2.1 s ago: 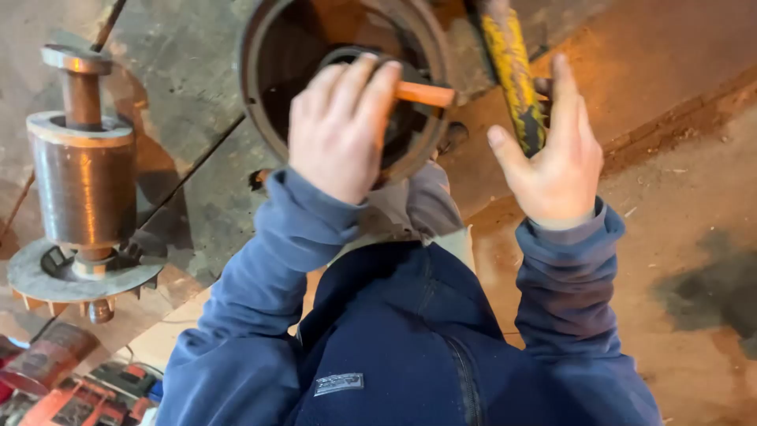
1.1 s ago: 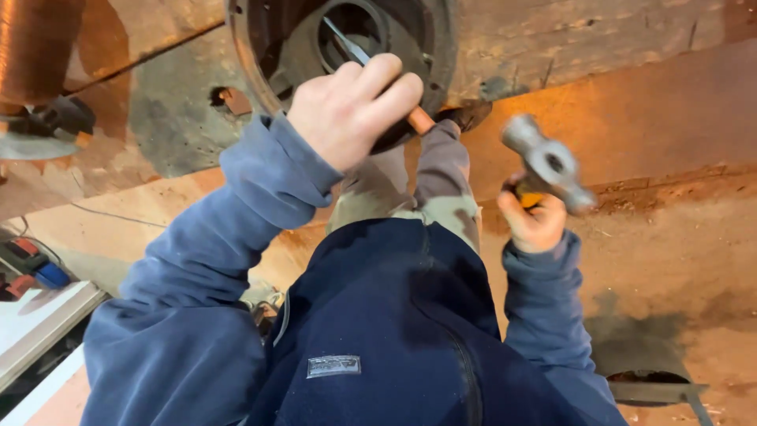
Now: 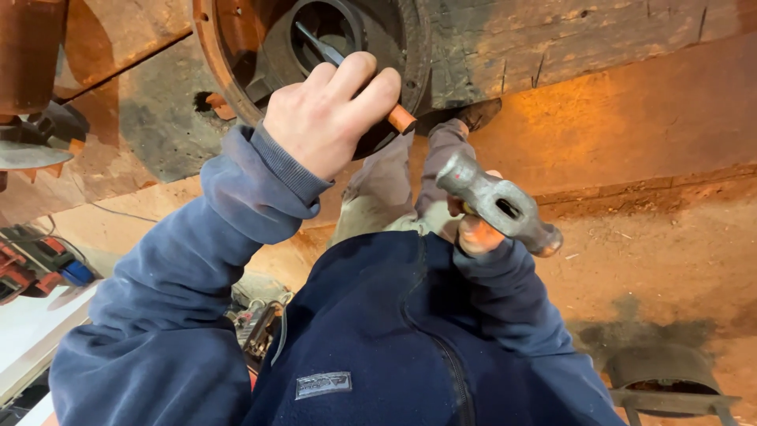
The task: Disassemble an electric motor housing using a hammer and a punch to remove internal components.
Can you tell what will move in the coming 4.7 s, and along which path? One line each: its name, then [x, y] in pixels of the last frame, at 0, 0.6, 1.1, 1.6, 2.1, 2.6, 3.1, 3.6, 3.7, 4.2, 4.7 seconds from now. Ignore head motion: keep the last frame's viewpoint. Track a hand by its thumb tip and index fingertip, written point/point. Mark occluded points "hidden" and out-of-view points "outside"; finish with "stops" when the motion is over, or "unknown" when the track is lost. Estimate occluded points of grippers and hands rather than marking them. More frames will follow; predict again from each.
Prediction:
ball-peen hammer with yellow handle: [491, 207] [542, 241] [500, 194] [504, 182] [518, 188] [470, 147] [450, 162] [493, 174] [489, 174] [498, 170] [630, 208]
orange steel punch: [355, 77] [359, 76] [339, 69] [340, 68] [340, 67] [340, 65] [334, 64] [314, 59] [313, 58] [317, 57] [317, 52]
left hand: [363, 106]/[391, 75] [363, 106]/[395, 74] [347, 91]/[374, 66] [351, 94]/[368, 65] [353, 94]/[367, 67] [352, 92]/[365, 70] [348, 89]/[358, 68] [341, 83]/[342, 64] [338, 84]/[342, 62] [336, 81]/[344, 58] [339, 76]/[348, 50]
right hand: [466, 229]/[464, 188] [505, 252]/[488, 208] [479, 215]/[472, 186] [478, 206]/[481, 178] [486, 214]/[475, 185] [446, 178]/[439, 172] [426, 192]/[429, 167] [468, 200]/[454, 181] [464, 197]/[452, 181] [473, 194]/[466, 173] [618, 233]/[566, 182]

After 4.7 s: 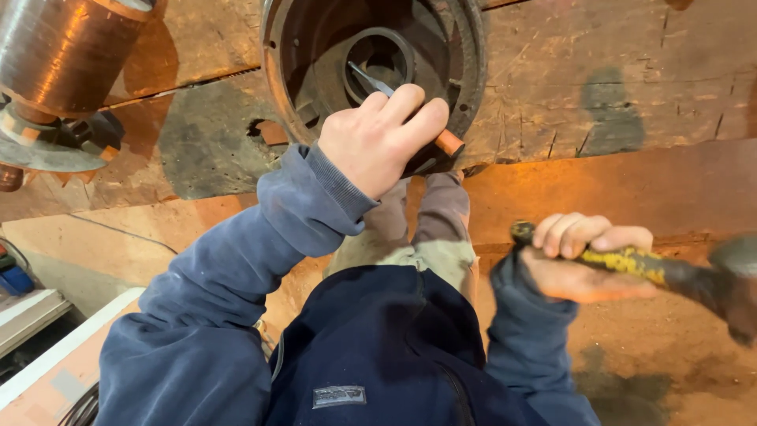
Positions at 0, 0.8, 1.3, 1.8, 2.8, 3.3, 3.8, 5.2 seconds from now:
ball-peen hammer with yellow handle: [662, 272] [560, 230] [602, 174] [628, 167] [610, 161] [532, 168] [577, 157] [552, 161]
orange steel punch: [405, 106] [392, 95] [384, 80] [395, 79] [398, 80] [400, 80] [402, 77] [405, 26]
left hand: [418, 129]/[436, 110] [407, 113]/[427, 85] [408, 95]/[415, 54] [415, 105]/[432, 56] [416, 101]/[438, 51] [415, 100]/[437, 50] [409, 101]/[439, 49] [403, 57]/[398, 17]
right hand: [651, 293]/[602, 242] [540, 253]/[520, 232] [577, 198]/[547, 194] [604, 204]/[571, 190] [594, 197]/[559, 188] [513, 202]/[499, 195] [554, 195]/[520, 185] [525, 184]/[508, 184]

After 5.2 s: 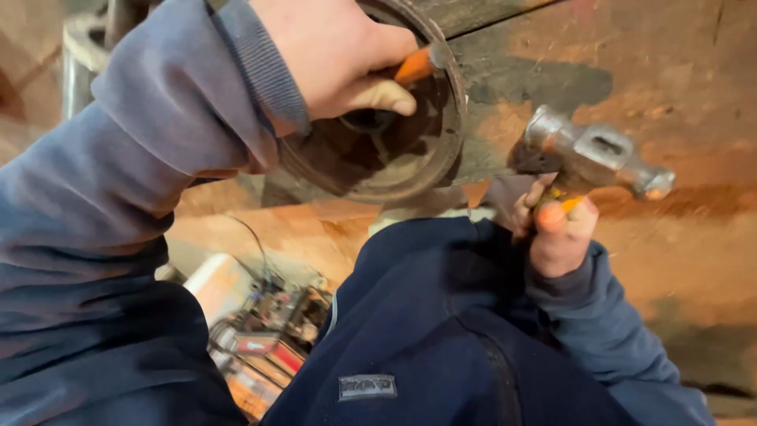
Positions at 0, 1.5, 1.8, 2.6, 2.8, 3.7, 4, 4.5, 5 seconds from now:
ball-peen hammer with yellow handle: [585, 172] [504, 196] [534, 211] [627, 214] [554, 158] [553, 152] [560, 153] [523, 156] [536, 147]
orange steel punch: [405, 73] [399, 88] [412, 87] [418, 94] [411, 99] [410, 101] [413, 101] [413, 101] [403, 108]
left hand: [404, 108]/[397, 62] [400, 117]/[404, 84] [410, 119]/[401, 82] [417, 121]/[407, 85] [409, 127]/[403, 92] [411, 129]/[401, 95] [412, 130]/[397, 96] [411, 131]/[398, 96] [404, 136]/[403, 100]
right hand: [552, 201]/[538, 192] [480, 217]/[467, 210] [506, 236]/[512, 209] [624, 217]/[578, 186] [533, 199]/[530, 189] [536, 190]/[519, 170] [541, 198]/[523, 177] [506, 198]/[505, 167] [519, 194]/[509, 180]

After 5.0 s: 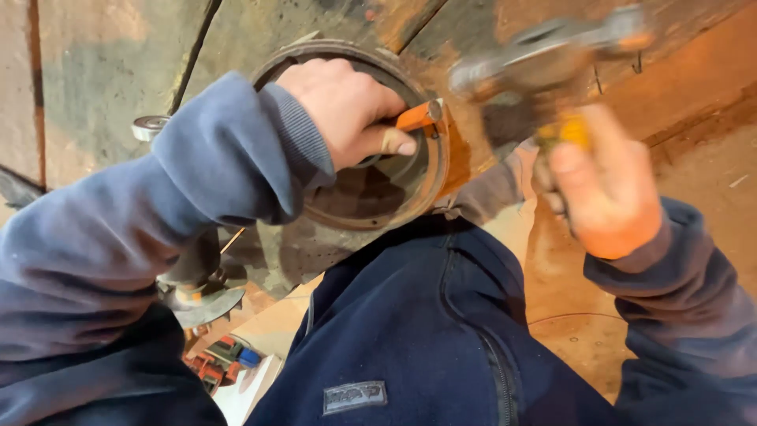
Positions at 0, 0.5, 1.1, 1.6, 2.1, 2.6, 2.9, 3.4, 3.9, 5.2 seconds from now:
ball-peen hammer with yellow handle: [556, 95] [596, 90] [584, 79] [569, 83] [597, 64] [676, 134] [647, 100] [578, 98] [658, 117] [537, 23]
orange steel punch: [402, 122] [398, 112] [399, 114] [399, 115] [401, 113] [402, 116] [399, 127] [394, 120] [394, 121] [373, 105]
left hand: [413, 146]/[400, 116] [408, 142]/[399, 110] [409, 143]/[397, 111] [410, 145]/[397, 110] [408, 142]/[394, 111] [411, 146]/[394, 122] [407, 155]/[387, 127] [404, 150]/[391, 120] [405, 150]/[390, 118] [389, 122]/[376, 100]
right hand: [559, 147]/[547, 142] [598, 141]/[568, 140] [586, 127]/[562, 128] [570, 129]/[546, 125] [598, 124]/[571, 101] [711, 108]/[669, 111] [647, 136]/[601, 133] [576, 146]/[546, 143] [693, 142]/[628, 125] [539, 71]/[534, 66]

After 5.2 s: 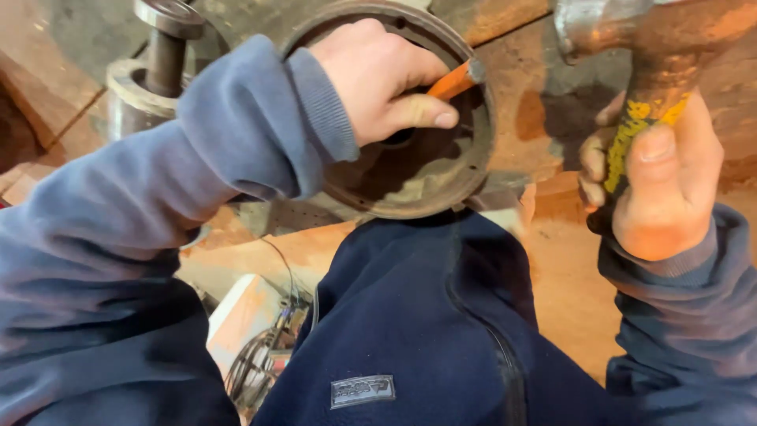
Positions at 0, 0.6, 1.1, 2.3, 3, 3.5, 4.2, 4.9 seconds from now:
ball-peen hammer with yellow handle: [656, 83] [647, 77] [621, 91] [735, 83] [665, 93] [736, 97] [676, 50] [628, 68]
orange steel punch: [438, 91] [435, 97] [436, 97] [429, 98] [430, 99] [431, 104] [423, 98] [422, 97]
left hand: [451, 117]/[439, 86] [448, 128]/[433, 92] [445, 130]/[438, 92] [440, 130]/[428, 96] [442, 131]/[429, 97] [442, 131]/[431, 98] [437, 126]/[435, 90] [434, 124]/[428, 94]
right hand: [655, 139]/[617, 117] [655, 129]/[614, 99] [627, 143]/[589, 131] [745, 145]/[699, 115] [666, 145]/[624, 127] outside/[715, 100] [681, 107]/[642, 98] [630, 119]/[598, 118]

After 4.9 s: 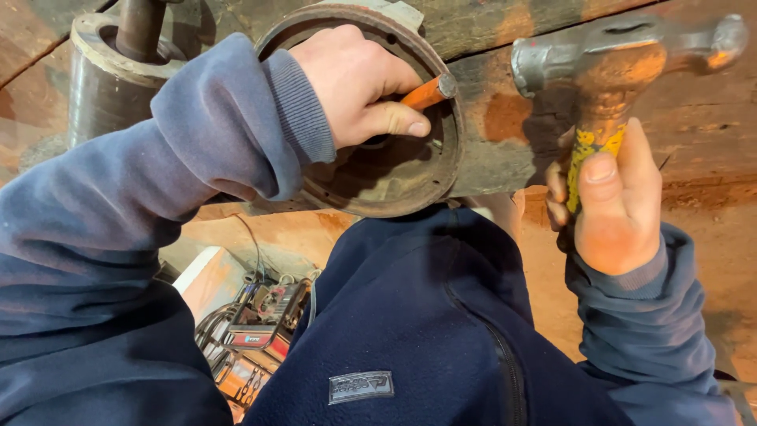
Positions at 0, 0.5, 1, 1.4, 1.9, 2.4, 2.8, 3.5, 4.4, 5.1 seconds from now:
ball-peen hammer with yellow handle: [608, 104] [611, 100] [730, 197] [697, 103] [632, 44] [621, 57] [715, 136] [642, 60] [579, 31] [563, 49]
orange steel punch: [413, 101] [412, 102] [411, 103] [405, 105] [409, 102] [407, 100] [407, 97] [408, 95] [363, 79] [369, 85]
round metal motor housing: [358, 109] [358, 109] [358, 109] [364, 113] [365, 108] [363, 106] [361, 106] [366, 106] [339, 102] [341, 106]
left hand: [422, 130]/[419, 98] [422, 133]/[419, 102] [425, 131]/[416, 102] [417, 132]/[406, 105] [420, 136]/[419, 103] [419, 132]/[426, 97] [420, 129]/[423, 99] [421, 127]/[414, 100] [377, 107]/[367, 94] [381, 110]/[372, 97]
right hand: [603, 155]/[574, 144] [607, 150]/[576, 142] outside/[738, 123] [728, 131]/[664, 113] [619, 100]/[599, 96] [609, 115]/[589, 104] outside/[708, 132] [722, 108]/[642, 136] [574, 76]/[564, 82] [555, 94]/[550, 104]

